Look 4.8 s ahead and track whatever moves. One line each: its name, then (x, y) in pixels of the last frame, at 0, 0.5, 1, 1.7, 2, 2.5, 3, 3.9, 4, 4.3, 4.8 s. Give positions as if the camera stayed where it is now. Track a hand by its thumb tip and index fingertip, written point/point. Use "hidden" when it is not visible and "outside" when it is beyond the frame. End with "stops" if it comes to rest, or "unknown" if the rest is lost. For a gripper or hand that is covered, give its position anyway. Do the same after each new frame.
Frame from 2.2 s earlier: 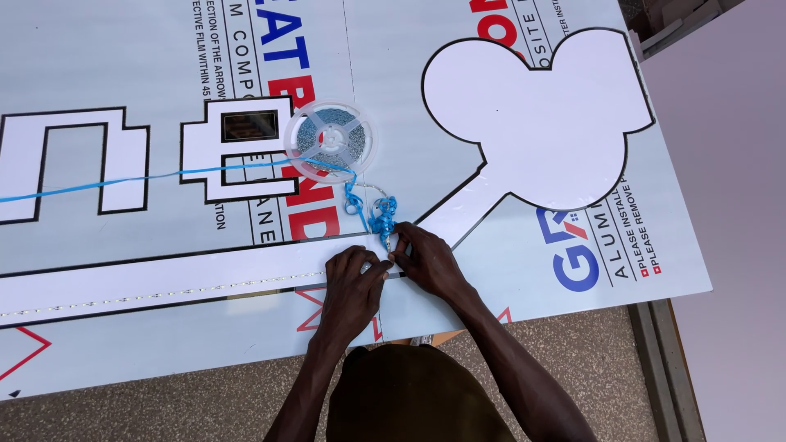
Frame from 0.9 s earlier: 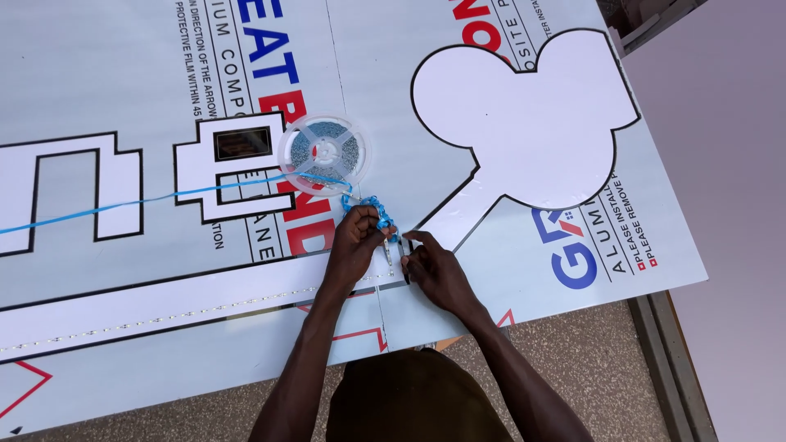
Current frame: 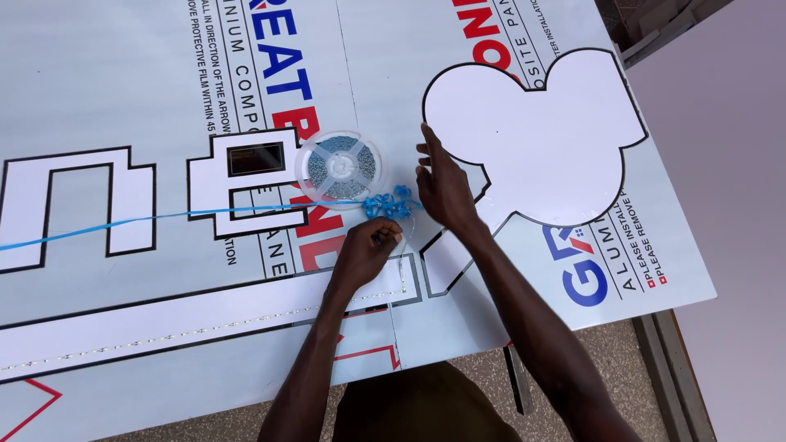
white LED strip: (403, 246) (408, 259) (400, 256) (392, 261) (390, 269) stops
tangled blue backing tape: (388, 204) (388, 204) (388, 204) (378, 223) (373, 233) stops
left hand: (397, 240)/(401, 231) (401, 251)/(406, 248) (397, 248)/(401, 228) (379, 260)/(386, 256) (376, 274)/(382, 271) (373, 271)/(379, 264) (376, 267)/(378, 259) (380, 267)/(380, 264) (378, 266)/(380, 264) (380, 268)/(381, 268) (381, 270)/(381, 270)
right hand: (422, 170)/(424, 131) (418, 291)/(401, 282) (412, 273)/(406, 261) (408, 269)/(404, 262) (414, 270)/(403, 267) (403, 271)/(405, 264) (406, 273)/(406, 267) (405, 266)/(404, 267) (405, 268)/(405, 269) (415, 271)/(408, 269) (415, 275)/(408, 273)

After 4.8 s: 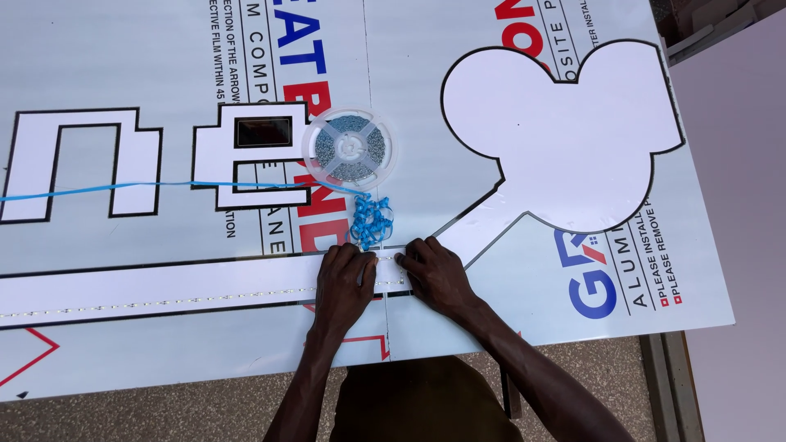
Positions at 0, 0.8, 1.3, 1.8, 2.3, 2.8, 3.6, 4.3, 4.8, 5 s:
white plastic LED strip reel: (350, 149) (350, 149) (325, 203) (273, 217) (272, 215) (227, 205) outside outside outside outside
white LED strip: (386, 258) (383, 249) (345, 246) (314, 251) (266, 258) (227, 264) (112, 259) (66, 242) (198, 271) (291, 262)
tangled blue backing tape: (371, 221) (365, 216) (232, 201) (179, 222) (160, 239) (176, 287) (138, 260) (75, 237) stops
left hand: (374, 259)/(375, 259) (363, 234)/(346, 206) (231, 208)/(211, 191) (180, 233)/(165, 218) (192, 247)/(180, 238) (189, 218)/(187, 201) outside outside (154, 279)/(172, 266) (273, 282)/(281, 266)
right hand: (410, 268)/(403, 264) (417, 273)/(402, 266) (414, 270)/(403, 265) (331, 235)/(324, 209) (301, 212)/(305, 187) (251, 170)/(244, 145) (148, 247)/(150, 237) outside (243, 265)/(247, 250) (316, 276)/(320, 259)

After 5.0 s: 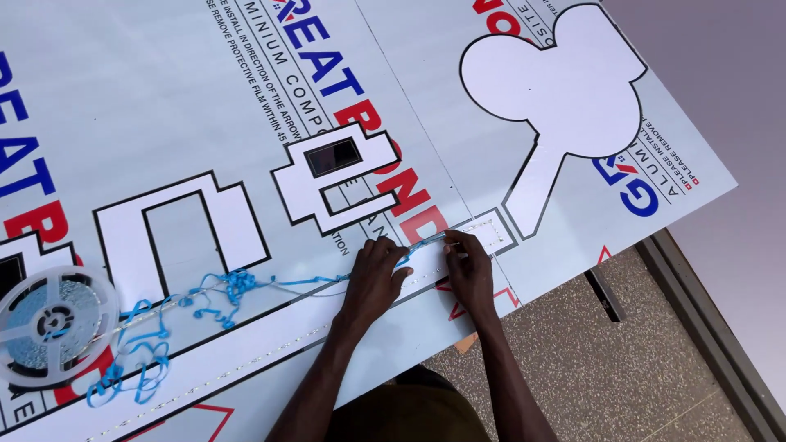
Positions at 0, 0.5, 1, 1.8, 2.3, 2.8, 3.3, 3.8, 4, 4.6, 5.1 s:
white plastic LED strip reel: (55, 323) (55, 323) (54, 319) (77, 317) stops
white LED strip: (418, 246) (366, 251) (361, 270) (419, 245) (428, 260) (418, 254) (415, 255) (415, 254) (413, 255) (410, 258) (402, 259)
tangled blue backing tape: (231, 289) (219, 292) (197, 320) stops
left hand: (408, 269)/(407, 255) (264, 257)/(269, 258) (86, 339)/(56, 326) (366, 270)/(367, 272) (388, 284)/(387, 267) (365, 275)/(357, 279) (359, 278)/(349, 287) (357, 276)/(350, 285) stops
right hand: (447, 248)/(445, 233) (461, 247)/(458, 235) (490, 238)/(486, 229) (503, 229)/(492, 217) (505, 232)/(491, 215) (499, 227)/(492, 218) (499, 229)/(490, 225) (500, 234)/(489, 229) (503, 237)/(491, 230) (494, 245)/(479, 226) (483, 250)/(468, 232)

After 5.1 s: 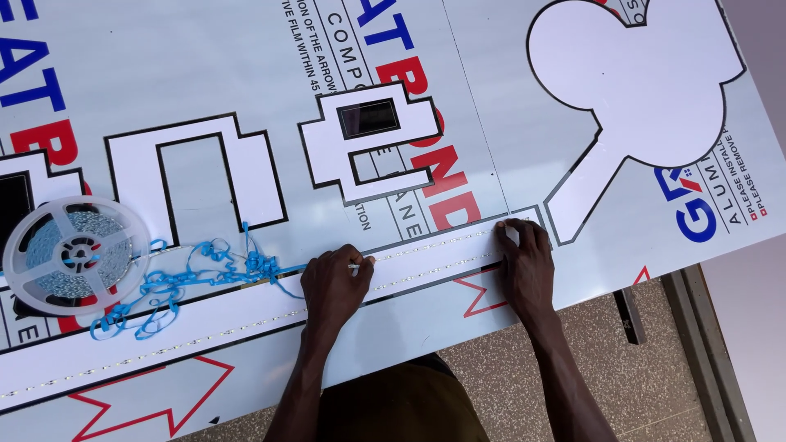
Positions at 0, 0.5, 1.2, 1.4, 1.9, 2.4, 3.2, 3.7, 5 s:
white plastic LED strip reel: (77, 254) (77, 254) (77, 254) (77, 254) (77, 254) (87, 247) (47, 258) outside outside
white LED strip: (424, 247) (421, 250) (386, 257) (376, 257) (315, 273) (251, 295) (145, 267) (146, 239) (7, 355)
left hand: (369, 259)/(361, 267) (366, 259)/(361, 268) (366, 257)/(360, 267) (365, 262)/(355, 267) (255, 290)/(251, 307) (99, 291)/(80, 270) outside outside outside
right hand: (511, 251)/(498, 228) (507, 252)/(495, 228) (412, 282)/(399, 253) (413, 289)/(387, 252) (416, 281)/(396, 253) (274, 277)/(264, 261) (127, 287)/(145, 282) (230, 277)/(217, 235) outside/(43, 371)

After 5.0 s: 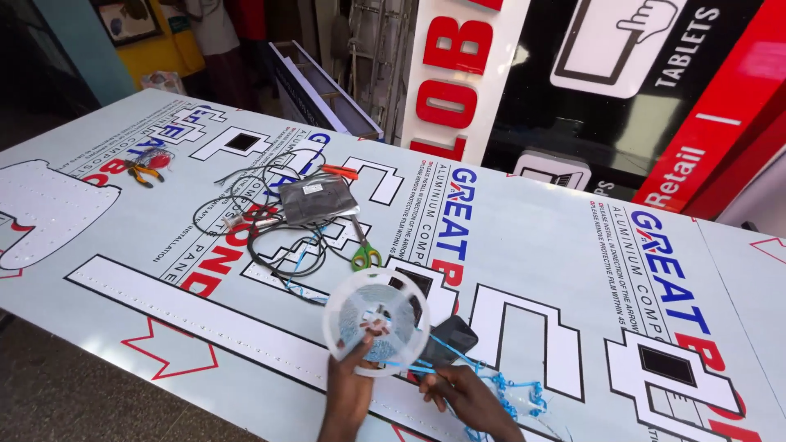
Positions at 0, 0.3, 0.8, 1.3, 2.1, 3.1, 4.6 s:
white plastic LED strip reel: (376, 322) (280, 314) (383, 349) (395, 327) (450, 343) (384, 336) (265, 235)
white LED strip: (424, 371) (492, 357) (413, 388) (544, 405) (556, 431) (511, 385) (566, 437)
left hand: (373, 340)/(359, 311) (288, 329)/(280, 313) (363, 351)/(357, 333) (390, 343)/(382, 327) (449, 348)/(430, 323) (371, 337)/(362, 324) outside/(513, 427)
right hand: (428, 371)/(422, 395) (589, 371)/(595, 361) (407, 381)/(400, 401) (476, 388)/(489, 355) (470, 382)/(472, 368) (486, 375)/(464, 383) outside

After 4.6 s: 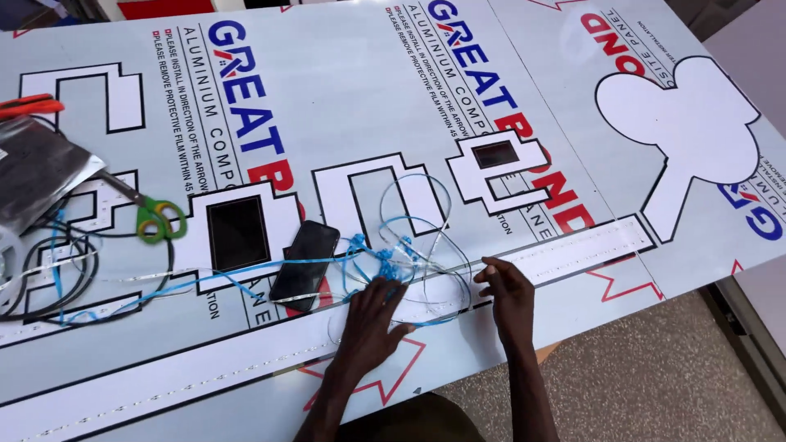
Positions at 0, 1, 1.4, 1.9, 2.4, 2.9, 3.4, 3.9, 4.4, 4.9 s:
white LED strip: (448, 270) (391, 274) (357, 275) (221, 284) (266, 304) (208, 315) (187, 325) (172, 327) (152, 338) (148, 319)
tangled blue backing tape: (391, 263) (378, 265) (355, 285) (254, 307) (288, 304) (224, 332) (246, 326) (245, 325) (317, 288) (330, 290)
left hand: (407, 323)/(406, 291) (362, 300)/(359, 267) (317, 287)/(319, 284) (73, 311)/(84, 303) (234, 333)/(235, 310) (164, 324)/(171, 313) (195, 364)/(195, 335) (209, 363)/(207, 339) (132, 364)/(132, 341) (144, 380)/(148, 337)
right hand: (488, 269)/(481, 261) (392, 296)/(391, 281) (380, 306)/(380, 289) (349, 318)/(350, 304) (306, 323)/(300, 311) (273, 400)/(272, 398) (361, 335)/(355, 329) (235, 358)/(223, 339) (352, 292)/(347, 288) (355, 316)/(365, 289)

